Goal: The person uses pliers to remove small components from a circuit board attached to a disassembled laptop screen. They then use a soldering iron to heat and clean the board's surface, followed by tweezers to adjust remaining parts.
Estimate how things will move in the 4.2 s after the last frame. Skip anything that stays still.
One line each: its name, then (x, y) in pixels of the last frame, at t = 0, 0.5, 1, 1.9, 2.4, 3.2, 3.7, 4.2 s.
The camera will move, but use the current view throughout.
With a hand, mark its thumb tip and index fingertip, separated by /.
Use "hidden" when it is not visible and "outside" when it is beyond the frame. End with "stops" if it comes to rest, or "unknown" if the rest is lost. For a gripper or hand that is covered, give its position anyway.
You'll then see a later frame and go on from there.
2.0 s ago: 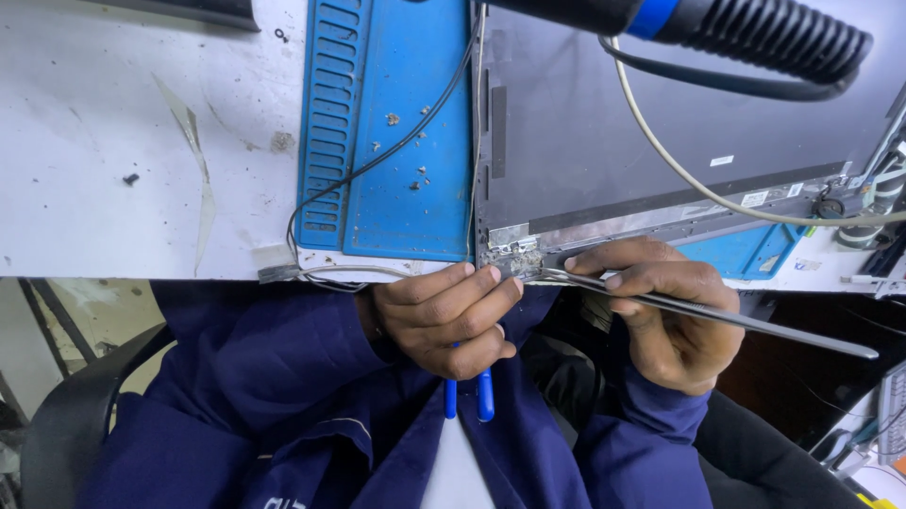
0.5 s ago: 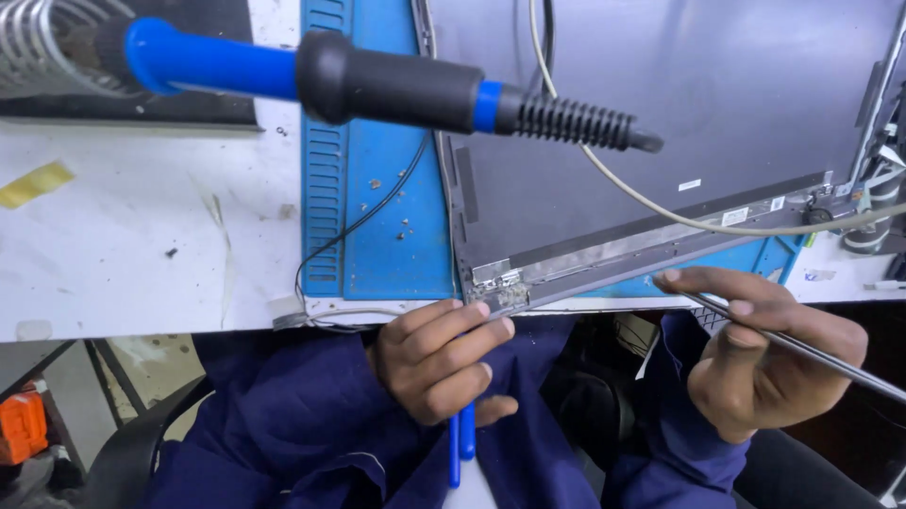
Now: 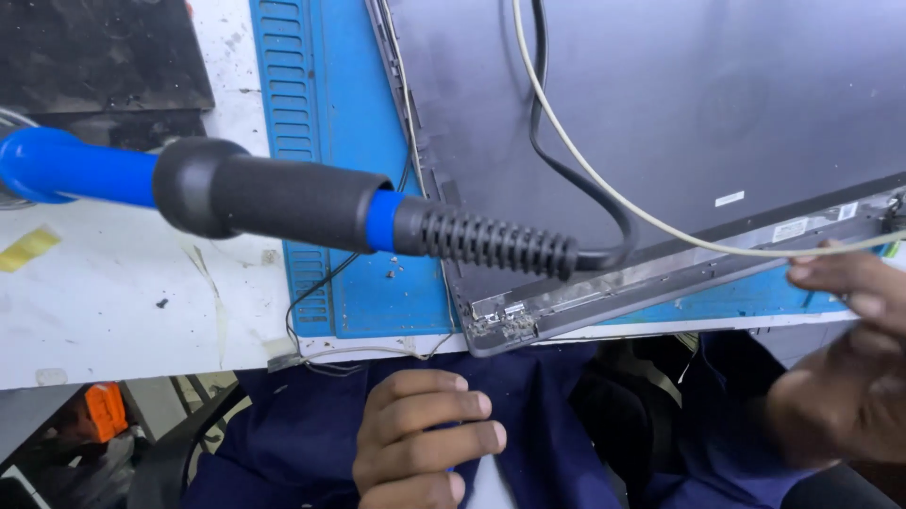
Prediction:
blue-handled pliers: (442, 496) outside (439, 488) (428, 507) (438, 488) stops
metal tweezers: (827, 268) (807, 160) (811, 169) stops
blue and black soldering iron: (212, 189) (212, 189) (212, 189) (862, 366) (805, 262) (765, 245) stops
gray laptop screen lid: (672, 99) (672, 99) (672, 99) (700, 126) (700, 122) stops
left hand: (439, 498)/(448, 489) outside/(468, 461) outside/(475, 433) outside/(468, 457) outside/(481, 435) (498, 508)/(482, 430) stops
right hand: (879, 318)/(842, 311) (829, 186)/(847, 136) (393, 504)/(348, 328) (732, 456)/(772, 413) (710, 320)/(735, 278) (671, 272)/(678, 266) (670, 274)/(671, 269) (666, 275)/(670, 270)

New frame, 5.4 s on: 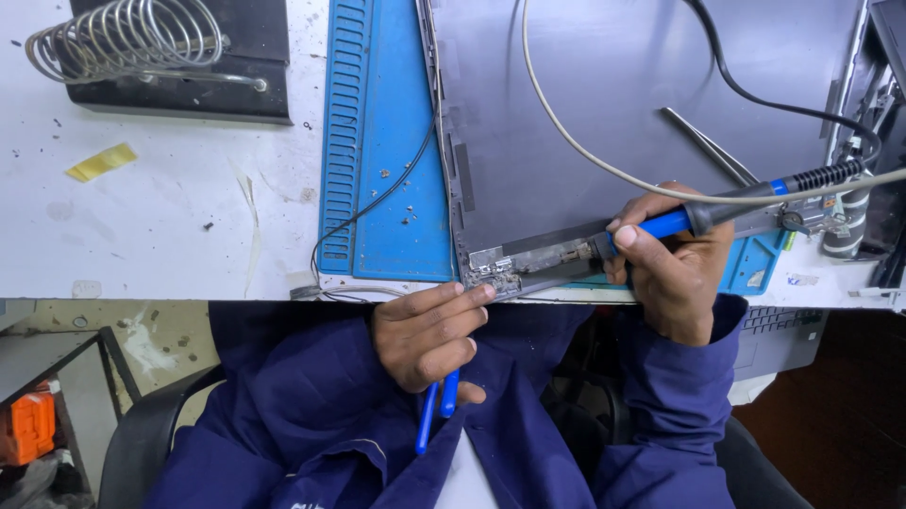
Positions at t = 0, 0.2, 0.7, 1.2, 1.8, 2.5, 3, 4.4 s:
blue and black soldering iron: (692, 216) (690, 210) (681, 187) (728, 198) (701, 240) (697, 238) (696, 230) (658, 191)
gray laptop screen lid: (637, 113) (639, 111) (639, 113) (639, 113) (640, 115) (639, 116) (639, 117) (620, 121)
left hand: (491, 406)/(476, 349) (492, 404)/(476, 347) (491, 403)/(475, 349) (479, 400)/(471, 350) (482, 403)/(468, 352) (480, 404)/(469, 352) (483, 403)/(469, 353) (468, 402)/(464, 350)
right hand: (621, 230)/(629, 226) (616, 226)/(624, 222) (603, 213)/(611, 212) (647, 226)/(655, 213) (666, 229)/(648, 241) (657, 226)/(644, 242) (653, 219)/(641, 236) (609, 190)/(609, 215)

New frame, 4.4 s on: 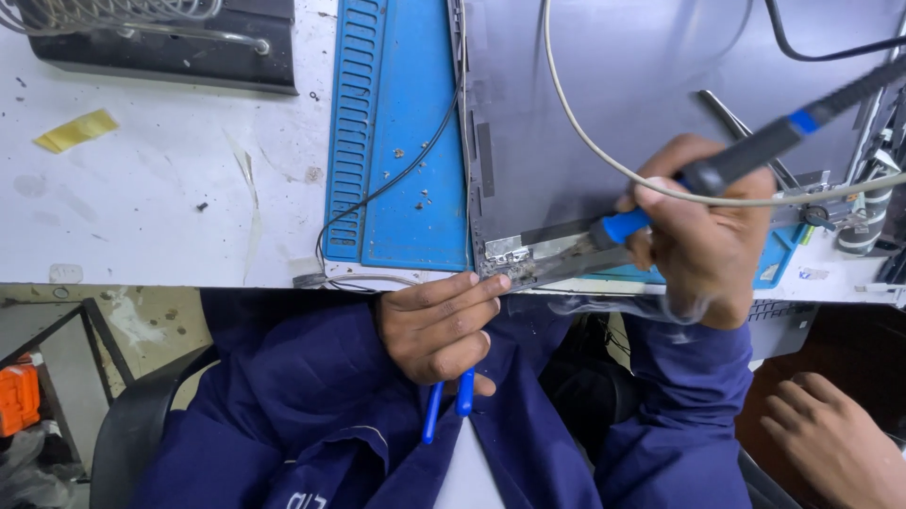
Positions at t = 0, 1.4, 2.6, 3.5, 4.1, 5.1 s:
blue and black soldering iron: (699, 181) (727, 215) (706, 166) (729, 210) (725, 195) (725, 194)
right hand: (646, 178)/(642, 204) (694, 205)/(691, 217) (654, 161)/(646, 188) (690, 207)/(687, 212) (679, 181)/(665, 214) (695, 184)/(669, 215)

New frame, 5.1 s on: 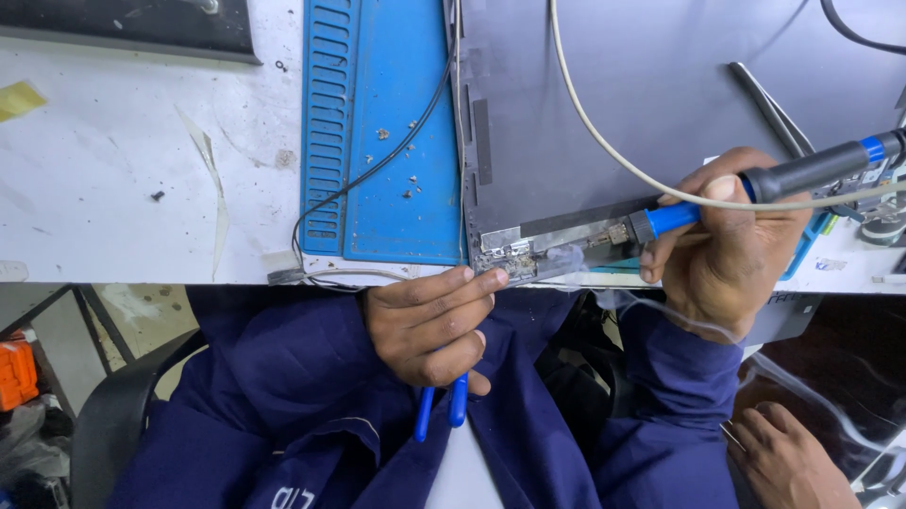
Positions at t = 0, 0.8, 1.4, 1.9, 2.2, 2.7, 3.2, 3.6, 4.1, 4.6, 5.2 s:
blue and black soldering iron: (750, 188) (748, 197) (747, 195) (740, 170) (736, 151) (725, 136) (710, 117) (689, 100) (642, 78) (621, 73) (614, 72)
right hand: (717, 176)/(683, 209) (698, 179)/(675, 209) (700, 179)/(685, 211) (687, 154)/(670, 192) (678, 138)/(659, 179) (656, 127)/(646, 170) (637, 111)/(634, 154) (614, 102)/(627, 158) (564, 96)/(600, 152) (546, 93)/(600, 149) (535, 96)/(615, 154)

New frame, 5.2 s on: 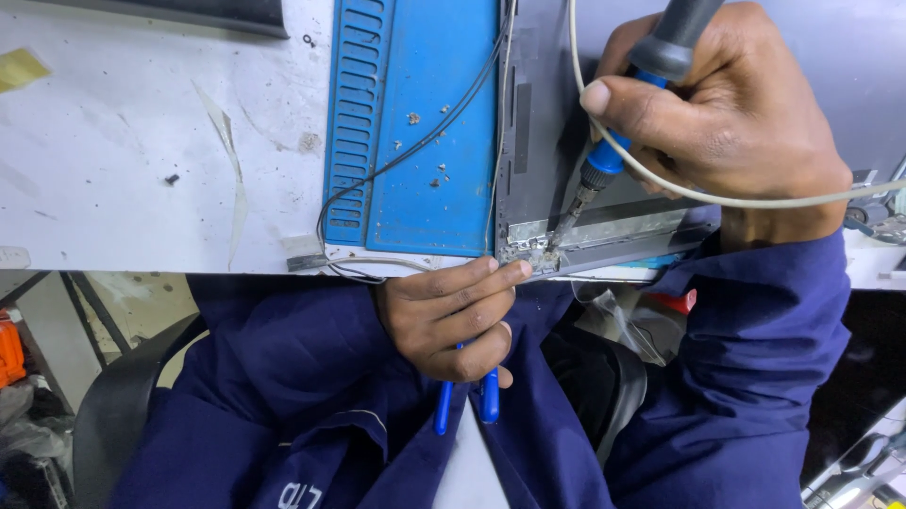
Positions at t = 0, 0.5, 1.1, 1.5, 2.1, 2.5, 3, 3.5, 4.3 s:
blue-handled pliers: (467, 386) (468, 388) (457, 404) stops
blue and black soldering iron: (658, 61) (748, 114) (790, 213) (777, 209) (768, 217) (763, 214) (784, 216) (772, 221) (776, 221)
gray laptop screen lid: (728, 72) (737, 69) (781, 116) (782, 166) (771, 154) (769, 156) (778, 152) (768, 149) (777, 142)
left hand: (504, 387)/(501, 332) (504, 393)/(501, 335) (510, 435)/(498, 354) (512, 449)/(503, 359) (511, 437)/(502, 355) stops
right hand: (571, 83)/(651, 149) (664, 131)/(669, 152) (758, 199)/(705, 212) (748, 190)/(699, 206) (731, 197)/(691, 213) (727, 196)/(687, 216) (747, 197)/(703, 212) (739, 201)/(698, 217) (741, 204)/(701, 216)

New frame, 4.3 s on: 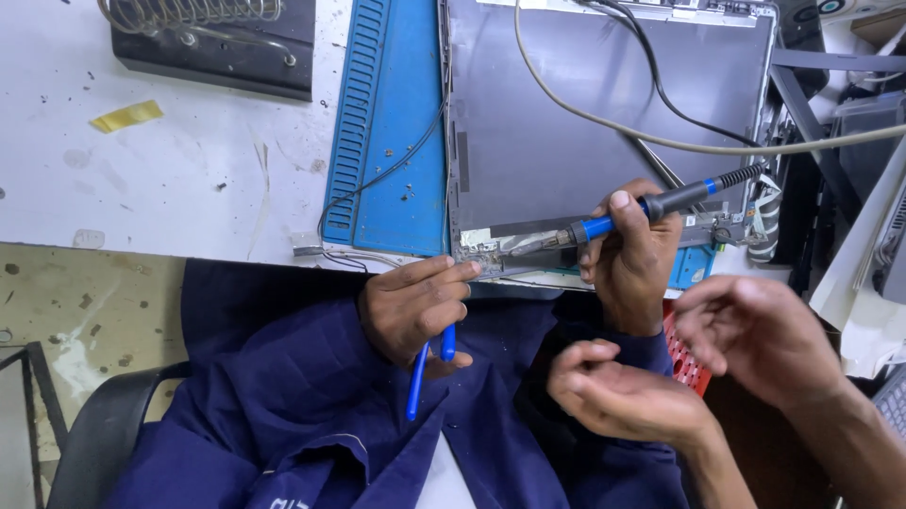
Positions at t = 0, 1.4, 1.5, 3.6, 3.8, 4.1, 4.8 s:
blue and black soldering iron: (647, 209) (708, 196) (757, 168) (636, 157) (639, 158) (632, 163) (635, 166)
right hand: (622, 199)/(602, 215) (671, 208)/(677, 222) (680, 207)/(678, 206) (550, 218)/(540, 226) (516, 268)/(515, 280) (565, 193)/(556, 201) (567, 196)/(559, 205)

